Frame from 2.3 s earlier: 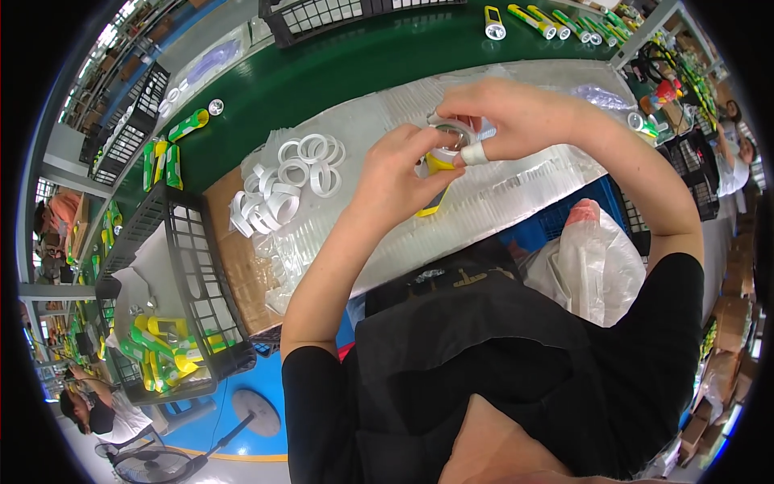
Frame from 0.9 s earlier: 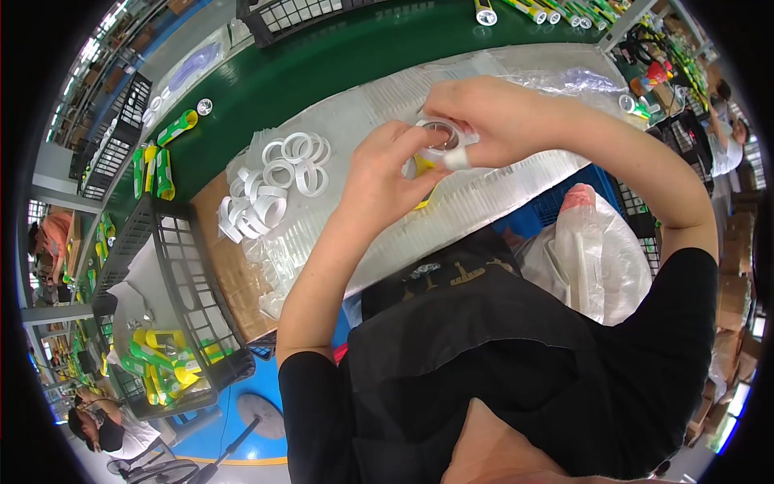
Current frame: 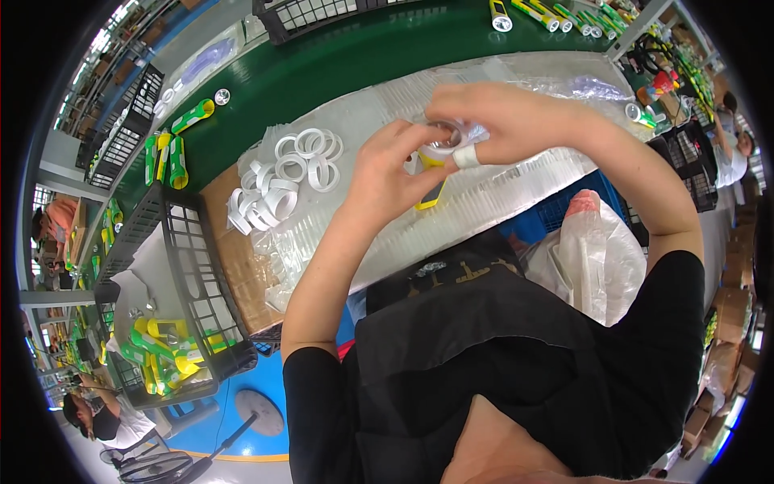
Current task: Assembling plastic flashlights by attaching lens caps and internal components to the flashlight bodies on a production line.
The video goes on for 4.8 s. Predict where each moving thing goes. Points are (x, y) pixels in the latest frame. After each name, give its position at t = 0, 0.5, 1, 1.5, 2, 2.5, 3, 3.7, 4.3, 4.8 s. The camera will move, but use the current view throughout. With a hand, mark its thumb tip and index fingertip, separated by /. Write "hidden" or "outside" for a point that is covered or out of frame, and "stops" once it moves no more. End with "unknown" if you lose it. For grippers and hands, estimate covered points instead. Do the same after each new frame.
green and yellow flashlight: (432, 177) (431, 177) (429, 181) (430, 173) (425, 175) (431, 172) (430, 174) (433, 173) (427, 176) (428, 211)
white plastic lens ring: (443, 137) (440, 138) (436, 136) (433, 131) (424, 129) (434, 137) (449, 155) (439, 135) (421, 148) (413, 180)
left hand: (446, 166)/(445, 137) (446, 168)/(446, 140) (443, 164)/(440, 137) (443, 163)/(439, 133) (436, 157)/(429, 131) (444, 166)/(438, 136) (451, 185)/(452, 155) (444, 167)/(443, 136) (431, 175)/(398, 107) (453, 205)/(447, 171)
right hand: (445, 165)/(460, 118) (440, 161)/(459, 122) (439, 155)/(454, 116) (451, 161)/(439, 109) (431, 151)/(444, 111) (458, 144)/(436, 126) (490, 148)/(455, 141) (448, 156)/(460, 120) (407, 203)/(412, 160) (430, 252)/(407, 225)

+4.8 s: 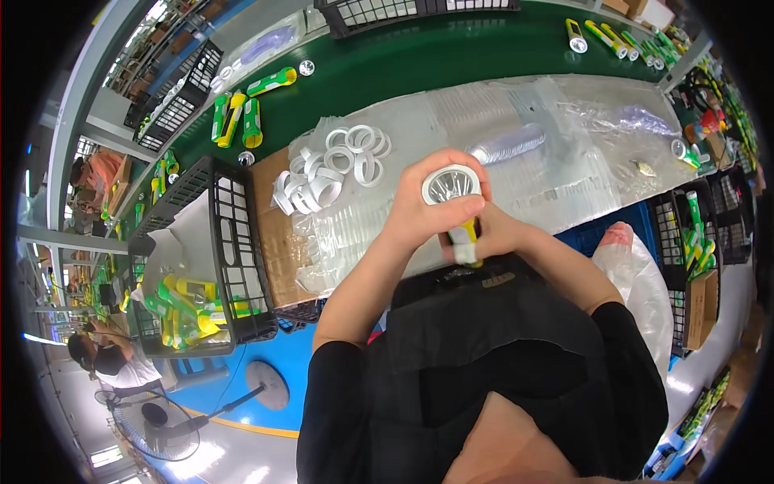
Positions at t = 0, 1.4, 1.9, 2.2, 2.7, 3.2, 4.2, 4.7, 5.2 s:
green and yellow flashlight: (461, 220) (500, 186) (486, 107) (505, 20) stops
green and yellow flashlight: (272, 82) (272, 82) (272, 82) (282, 72) (335, 47) (466, 188) (518, 215) (470, 239) (439, 183)
white plastic lens ring: (451, 189) (480, 129) (485, 97) (512, 30) (504, 32) stops
clear plastic lens: hidden hidden hidden hidden hidden hidden (463, 158) (455, 158) (444, 160)
left hand: (483, 219)/(483, 185) (468, 165)/(454, 126) (435, 126)/(431, 72) (311, 85)/(310, 56) (346, 60)/(332, 34) (432, 139)/(435, 124) (470, 168)/(461, 136) (450, 216)/(465, 190) (366, 170)/(351, 156)
right hand: (458, 259)/(441, 230) (518, 156)/(476, 182) (488, 137)/(468, 101) (521, 37)/(510, 18) (464, 70)/(458, 49) (462, 218)/(447, 170) (510, 183)/(492, 173) (454, 214)/(437, 202) (442, 165)/(423, 146)

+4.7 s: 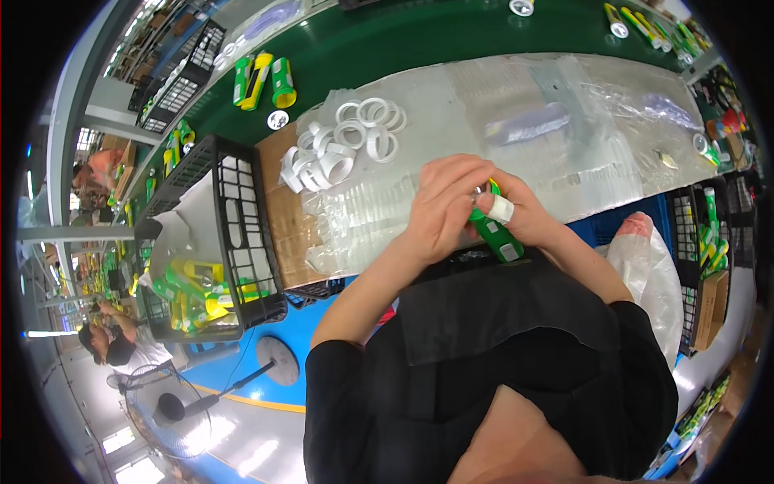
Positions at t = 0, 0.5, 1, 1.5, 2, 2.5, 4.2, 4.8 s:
green and yellow flashlight: (493, 225) (463, 163) (474, 158) (486, 166) (495, 169) (495, 170) (492, 170) (503, 164)
white plastic lens ring: (380, 144) (375, 143) (445, 119) (470, 122) (502, 125) (504, 122) (507, 122) (546, 146)
clear plastic lens: (474, 134) (465, 136) (468, 131) (471, 125) (501, 124) (503, 122) (507, 121) hidden
left hand: (470, 196)/(486, 169) (378, 144)/(362, 129) (459, 151)/(449, 123) (478, 164)/(475, 125) (510, 161)/(499, 129) (515, 154)/(506, 123) (518, 153)/(509, 125) (518, 189)/(524, 153)
right hand: (473, 195)/(455, 181) (463, 142)/(441, 120) (451, 137)/(441, 110) (491, 138)/(481, 96) (527, 141)/(510, 120) (520, 128)/(524, 109) (504, 138)/(525, 103) (534, 126)/(507, 101)

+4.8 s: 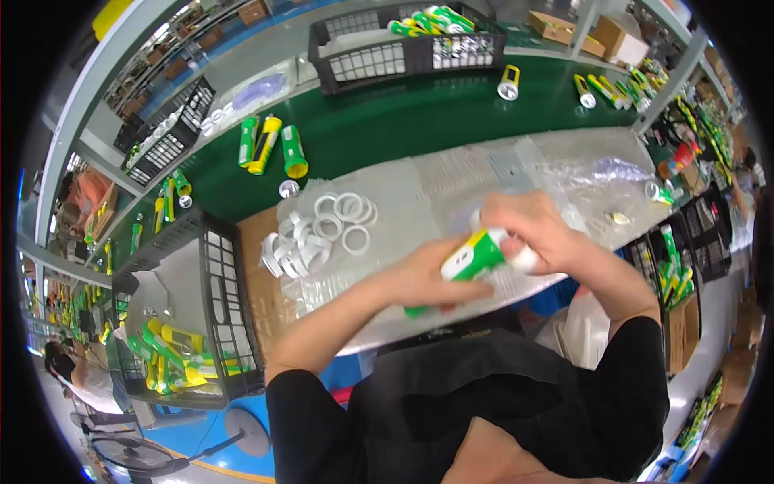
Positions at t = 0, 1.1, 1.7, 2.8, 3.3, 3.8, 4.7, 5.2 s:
green and yellow flashlight: (466, 264) (504, 100) stops
green and yellow flashlight: (294, 151) (432, 174) (475, 326) (460, 311) (442, 260) (448, 257) (462, 259) (461, 257)
white plastic lens ring: (503, 240) (517, 111) stops
white plastic lens ring: (356, 240) (356, 240) (356, 240) (356, 240) (356, 237) (427, 222) (465, 217) (477, 214)
left hand: (479, 279)/(485, 244) (438, 190)/(425, 170) (462, 283)/(479, 266) (440, 281)/(458, 260) (373, 253)/(364, 238) (439, 251)/(430, 225) (473, 247)/(464, 219) (483, 244)/(479, 218)
right hand: (492, 227)/(470, 204) (454, 201)/(429, 155) (445, 283)/(436, 269) (445, 282)/(428, 271) (439, 243)/(425, 216) (424, 237)/(422, 207) (494, 225)/(478, 210) (487, 227)/(491, 199)

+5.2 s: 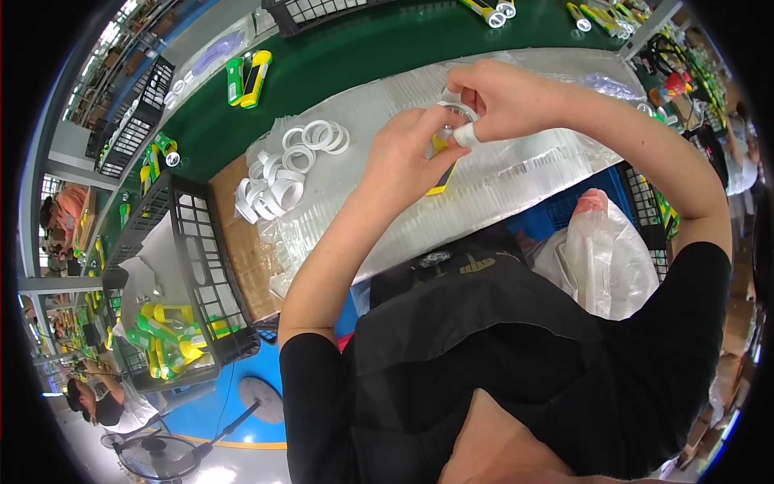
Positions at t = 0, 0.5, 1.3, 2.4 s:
green and yellow flashlight: (441, 162) (441, 162) (453, 154) (458, 3)
green and yellow flashlight: (255, 79) (255, 79) (255, 79) (326, 63)
white plastic lens ring: (455, 122) (453, 118) (482, 113) (472, 17)
left hand: (464, 151)/(456, 122) (464, 146)/(454, 119) (467, 172)/(435, 75) (331, 74)/(312, 52)
right hand: (467, 132)/(467, 103) (460, 137)/(462, 105) (471, 139)/(467, 101) (393, 45)/(400, 48)

